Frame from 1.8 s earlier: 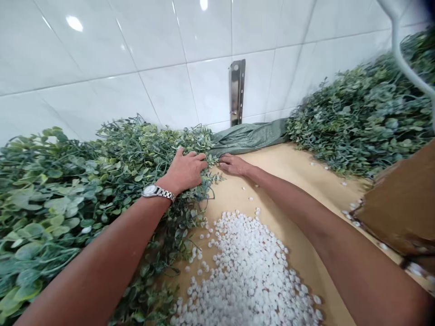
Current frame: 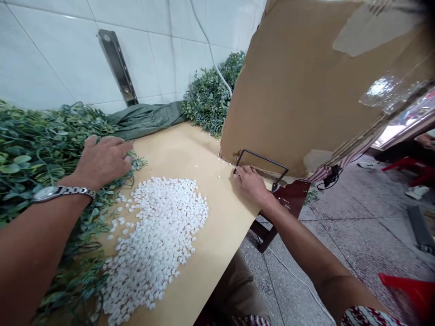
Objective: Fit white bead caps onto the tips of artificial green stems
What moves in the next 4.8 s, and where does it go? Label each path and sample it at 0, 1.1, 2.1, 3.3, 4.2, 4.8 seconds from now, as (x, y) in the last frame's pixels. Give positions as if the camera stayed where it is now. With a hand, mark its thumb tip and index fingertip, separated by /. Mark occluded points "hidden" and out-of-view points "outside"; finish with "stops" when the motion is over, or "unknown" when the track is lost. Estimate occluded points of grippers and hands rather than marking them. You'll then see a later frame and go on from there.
small green leafy sprig: hidden hidden (61, 320) outside outside outside
left hand: (127, 154)/(130, 150) (118, 163)/(131, 166) outside outside outside outside
right hand: (236, 175)/(234, 169) (203, 195)/(196, 184) (100, 294)/(75, 325) outside (162, 309)/(165, 305) outside

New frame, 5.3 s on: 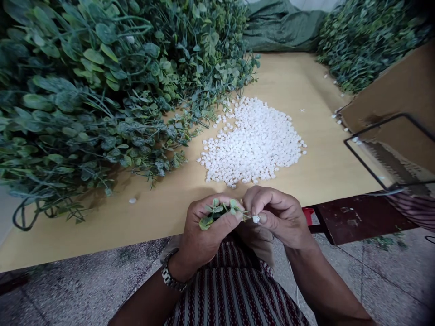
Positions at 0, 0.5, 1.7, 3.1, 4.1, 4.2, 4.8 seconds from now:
small green leafy sprig: (220, 213) (222, 217) (225, 220) (226, 231) (226, 225) (225, 223) (223, 217)
white bead cap: (256, 219) (254, 221) (255, 228) (252, 222) (249, 217) stops
left hand: (242, 213)/(245, 214) (241, 216)/(242, 219) (248, 220)/(249, 228) (242, 223)/(248, 222) (243, 219)/(247, 220) (242, 218)/(245, 221) (242, 212)/(244, 218)
right hand: (256, 217)/(256, 220) (256, 222)/(254, 223) (255, 228)/(253, 229) (253, 221)/(251, 223) (250, 216)/(249, 219) stops

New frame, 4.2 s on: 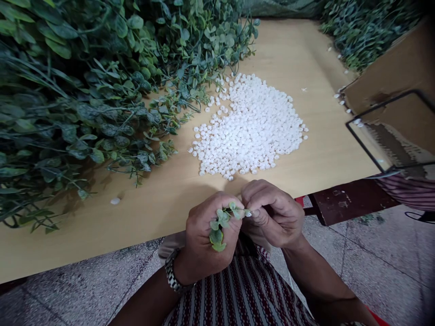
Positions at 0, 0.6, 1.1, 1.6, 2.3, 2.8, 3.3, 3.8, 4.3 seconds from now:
small green leafy sprig: (222, 222) (220, 215) (223, 211) (221, 200) (226, 202) (225, 205) (223, 202) (226, 207) (228, 210)
white bead cap: (248, 214) (247, 211) (247, 207) (249, 206) (257, 204) (257, 210) (254, 202) hidden hidden
left hand: (241, 215)/(245, 218) (242, 209)/(244, 215) (243, 209)/(243, 211) (241, 199)/(234, 202) (245, 200)/(240, 198) (242, 201)/(240, 203) (243, 200)/(237, 201) (244, 204)/(242, 209) (246, 205)/(246, 211)
right hand: (249, 212)/(249, 216) (248, 210)/(248, 215) (247, 206)/(247, 210) (252, 205)/(251, 206) (259, 213)/(252, 203) (257, 220)/(261, 212) (249, 211)/(256, 205) (252, 215)/(262, 218) (256, 219)/(266, 225)

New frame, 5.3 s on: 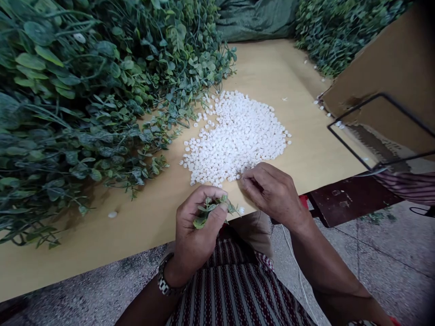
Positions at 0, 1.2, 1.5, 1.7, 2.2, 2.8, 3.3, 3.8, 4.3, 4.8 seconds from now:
small green leafy sprig: (213, 207) (227, 229) (226, 230) (226, 232) (229, 235) (235, 236) (234, 225) (230, 224) (230, 227) (230, 230)
white bead cap: (241, 210) hidden hidden hidden hidden hidden (247, 225) stops
left hand: (226, 203)/(225, 201) (244, 221)/(253, 231) (244, 220)/(251, 231) (243, 223)/(250, 231) (239, 224)/(246, 233) (239, 224)/(248, 230) (241, 218)/(247, 228) (242, 220)/(245, 228) (242, 221)/(248, 232) (244, 222)/(249, 233)
right hand: (247, 181)/(243, 184) (253, 222)/(251, 221) (251, 222)/(247, 221) (250, 223)/(247, 224) (248, 223)/(248, 225) (246, 218)/(252, 224) (247, 215)/(252, 220) (249, 221)/(250, 222) (254, 221)/(254, 223) (253, 222)/(253, 224)

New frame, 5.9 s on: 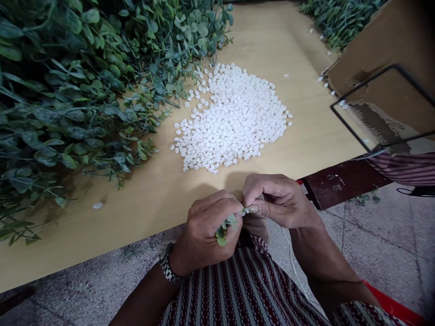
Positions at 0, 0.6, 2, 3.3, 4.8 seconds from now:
small green leafy sprig: (228, 225) (231, 228) (224, 217) (227, 208) (230, 203)
white bead cap: (243, 214) hidden (247, 215) (249, 218) (250, 208)
white bead cap: (247, 210) hidden (244, 205) (247, 204) (249, 197)
left hand: (240, 216)/(247, 221) (235, 213)/(243, 222) (235, 209)/(239, 218) (225, 199)/(230, 209) (227, 194)/(232, 199)
right hand: (249, 211)/(251, 215) (245, 208)/(250, 214) (245, 206)/(244, 208) (259, 197)/(256, 203) (252, 179)/(252, 181)

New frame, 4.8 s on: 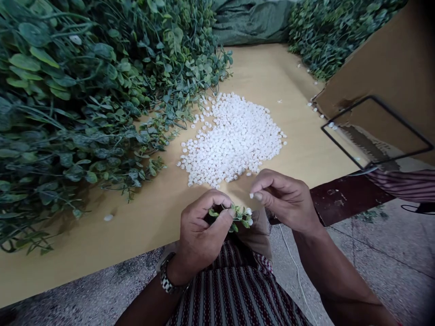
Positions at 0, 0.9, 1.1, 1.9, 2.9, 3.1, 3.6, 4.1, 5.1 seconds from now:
small green leafy sprig: (232, 216) (237, 226) (237, 226) (235, 227) (240, 233) (241, 234) (244, 238) (244, 240) (243, 233)
white bead cap: (251, 195) (248, 220) (246, 220) (242, 220) (252, 230) (252, 231) (256, 233) (255, 235) (252, 225)
left hand: (229, 208)/(234, 213) (236, 217)/(242, 227) (236, 218)/(241, 228) (231, 221)/(236, 230) (241, 228)/(248, 237) (241, 228)/(248, 238) (245, 233)/(253, 243) (244, 234)/(250, 242) (240, 229)/(249, 233)
right hand: (251, 194)/(251, 197) (249, 220)/(245, 221) (248, 220)/(246, 221) (247, 219)/(240, 221) (256, 229)/(249, 231) (254, 230)/(249, 232) (252, 230)/(250, 234) (254, 232)/(252, 234) (249, 221)/(249, 227)

